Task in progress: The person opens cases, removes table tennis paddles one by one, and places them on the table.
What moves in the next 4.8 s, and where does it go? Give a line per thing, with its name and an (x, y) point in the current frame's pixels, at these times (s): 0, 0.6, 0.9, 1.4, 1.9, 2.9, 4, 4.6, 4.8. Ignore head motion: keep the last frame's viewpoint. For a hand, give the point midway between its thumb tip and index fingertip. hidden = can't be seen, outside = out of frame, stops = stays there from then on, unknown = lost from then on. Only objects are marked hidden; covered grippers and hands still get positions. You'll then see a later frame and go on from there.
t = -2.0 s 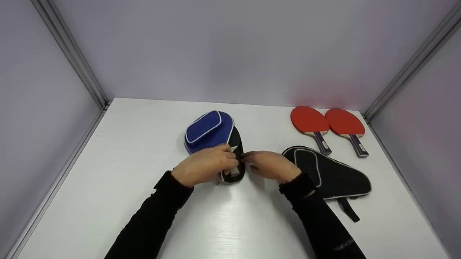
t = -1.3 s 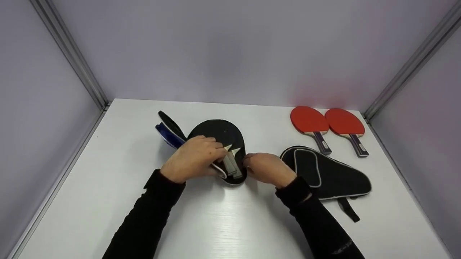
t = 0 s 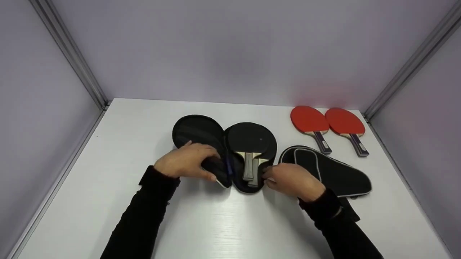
black table tennis paddle: (248, 143) (248, 143) (248, 143) (248, 143) (253, 143) (244, 134) (196, 106) (159, 105) (151, 105)
left hand: (218, 169) (216, 172) (220, 169) (243, 170) (256, 177) (232, 141) (183, 111) (148, 110) (139, 111)

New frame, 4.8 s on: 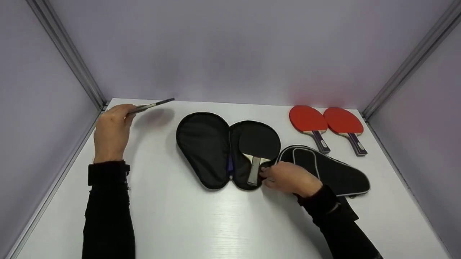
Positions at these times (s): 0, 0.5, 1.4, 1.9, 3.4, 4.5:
black table tennis paddle: (150, 105) (132, 111) (132, 111) (136, 113) stops
left hand: (137, 111) (119, 118) (121, 121) (124, 131) (209, 126) (253, 176)

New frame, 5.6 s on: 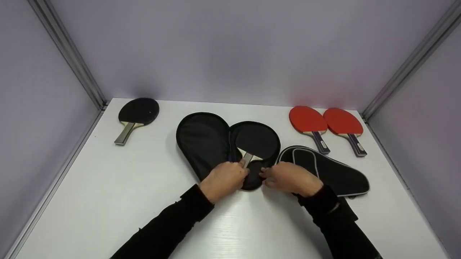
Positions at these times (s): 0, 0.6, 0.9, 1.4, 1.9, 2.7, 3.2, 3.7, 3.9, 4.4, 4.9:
black table tennis paddle: (253, 147) (248, 139) (248, 136) (238, 123) (213, 108) (179, 107) (177, 110) (177, 112) (178, 112) (177, 116) (178, 118)
left hand: (244, 174) (233, 151) (232, 142) (224, 130) (201, 117) (171, 112) (170, 119) (174, 129) (175, 133) (171, 139) (181, 128)

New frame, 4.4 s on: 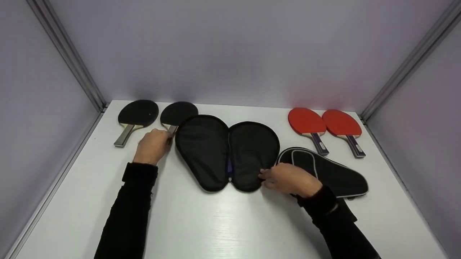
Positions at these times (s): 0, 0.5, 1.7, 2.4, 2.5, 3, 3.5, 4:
blue paddle case: (228, 153) (228, 152) (230, 155) (228, 158) (226, 161) (219, 171) stops
left hand: (170, 141) (181, 129) (211, 123) (220, 132) (223, 137) (224, 146) (222, 155) (238, 198)
right hand: (262, 180) (262, 180) (254, 185) (248, 191) (246, 194) (245, 199) (252, 190) (258, 178)

